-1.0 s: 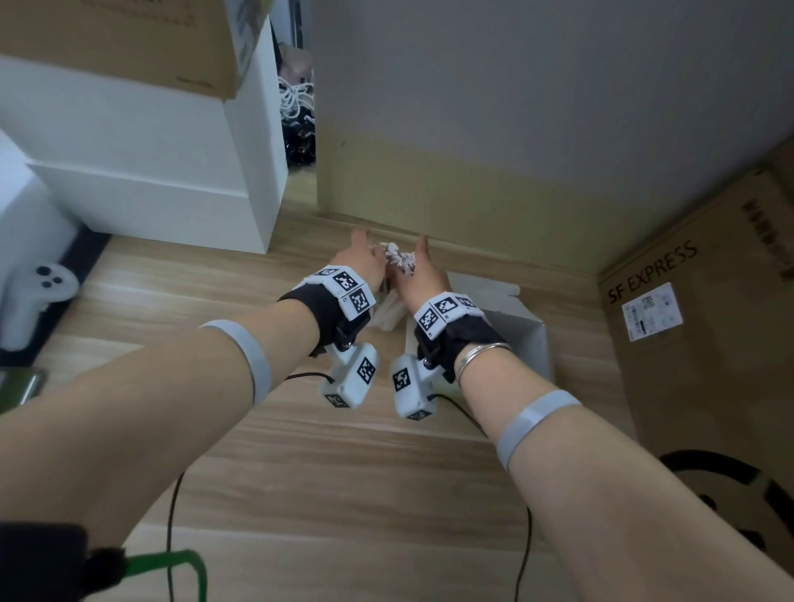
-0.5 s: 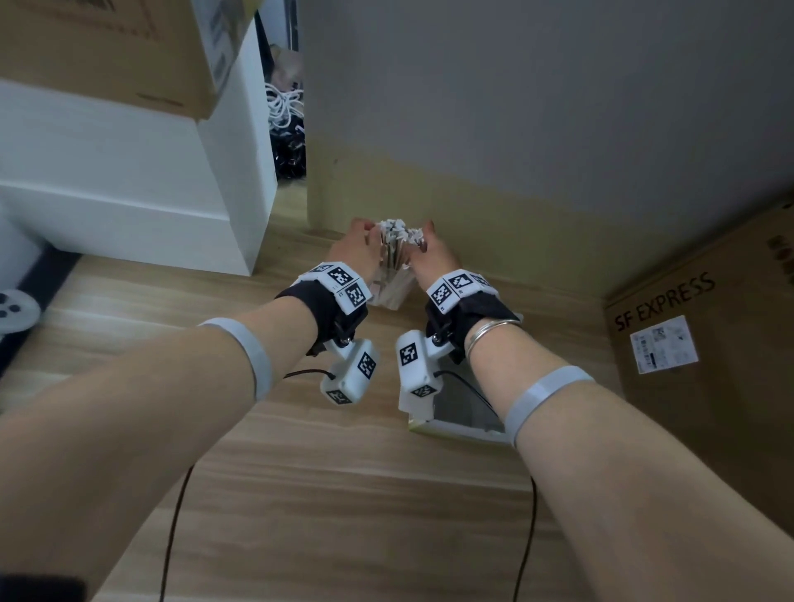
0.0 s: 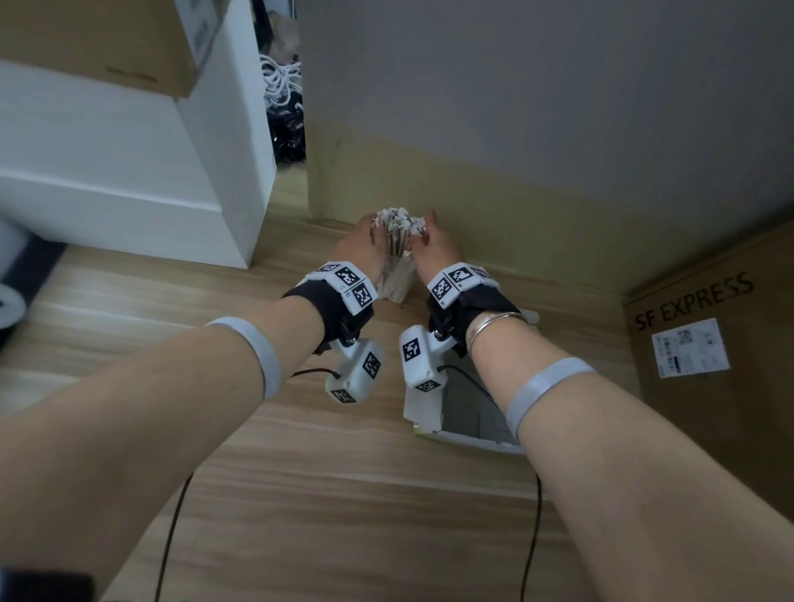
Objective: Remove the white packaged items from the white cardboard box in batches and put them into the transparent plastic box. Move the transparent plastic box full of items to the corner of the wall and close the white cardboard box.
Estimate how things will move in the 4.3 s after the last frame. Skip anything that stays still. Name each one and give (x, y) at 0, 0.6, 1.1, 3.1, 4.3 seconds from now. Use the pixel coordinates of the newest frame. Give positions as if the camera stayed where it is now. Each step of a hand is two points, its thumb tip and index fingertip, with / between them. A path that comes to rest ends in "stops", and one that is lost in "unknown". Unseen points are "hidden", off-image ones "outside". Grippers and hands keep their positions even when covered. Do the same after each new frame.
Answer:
white cardboard box: (469, 391) (469, 391) (469, 391) (460, 418) (481, 442)
left hand: (377, 221)/(374, 214) (395, 224)/(384, 205) (447, 270)/(440, 243) (396, 346)/(386, 320) (405, 352)/(417, 343)
right hand: (414, 232)/(432, 206) (430, 231)/(442, 215) (477, 286)/(479, 267) (509, 364)/(515, 350) (549, 397)/(530, 388)

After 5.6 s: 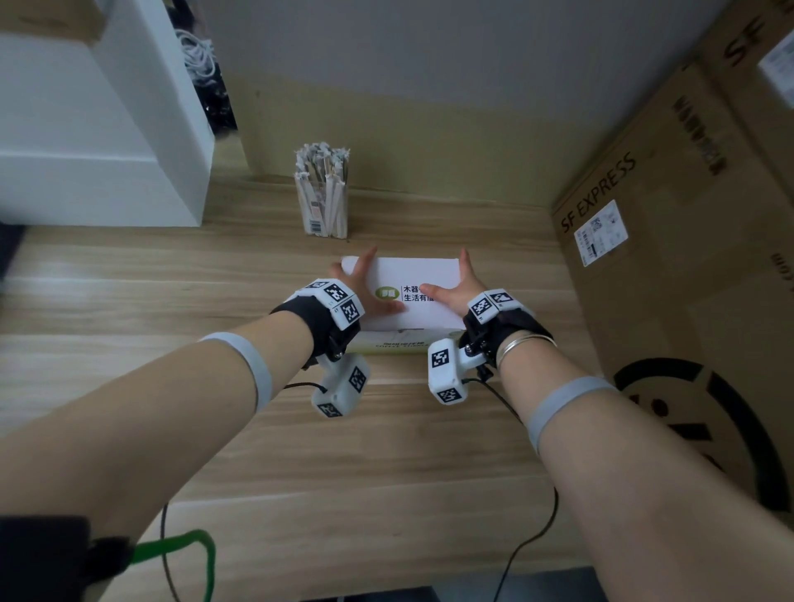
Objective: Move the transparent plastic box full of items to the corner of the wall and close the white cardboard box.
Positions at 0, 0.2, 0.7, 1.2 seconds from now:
white cardboard box: (404, 303) (407, 298) (430, 218) (418, 206)
left hand: (405, 305)/(371, 247) (405, 302)/(370, 246) (412, 216)/(388, 182) (395, 202)/(378, 172)
right hand: (421, 283)/(466, 248) (422, 281)/(468, 244) (452, 205)/(488, 185) (446, 193)/(472, 173)

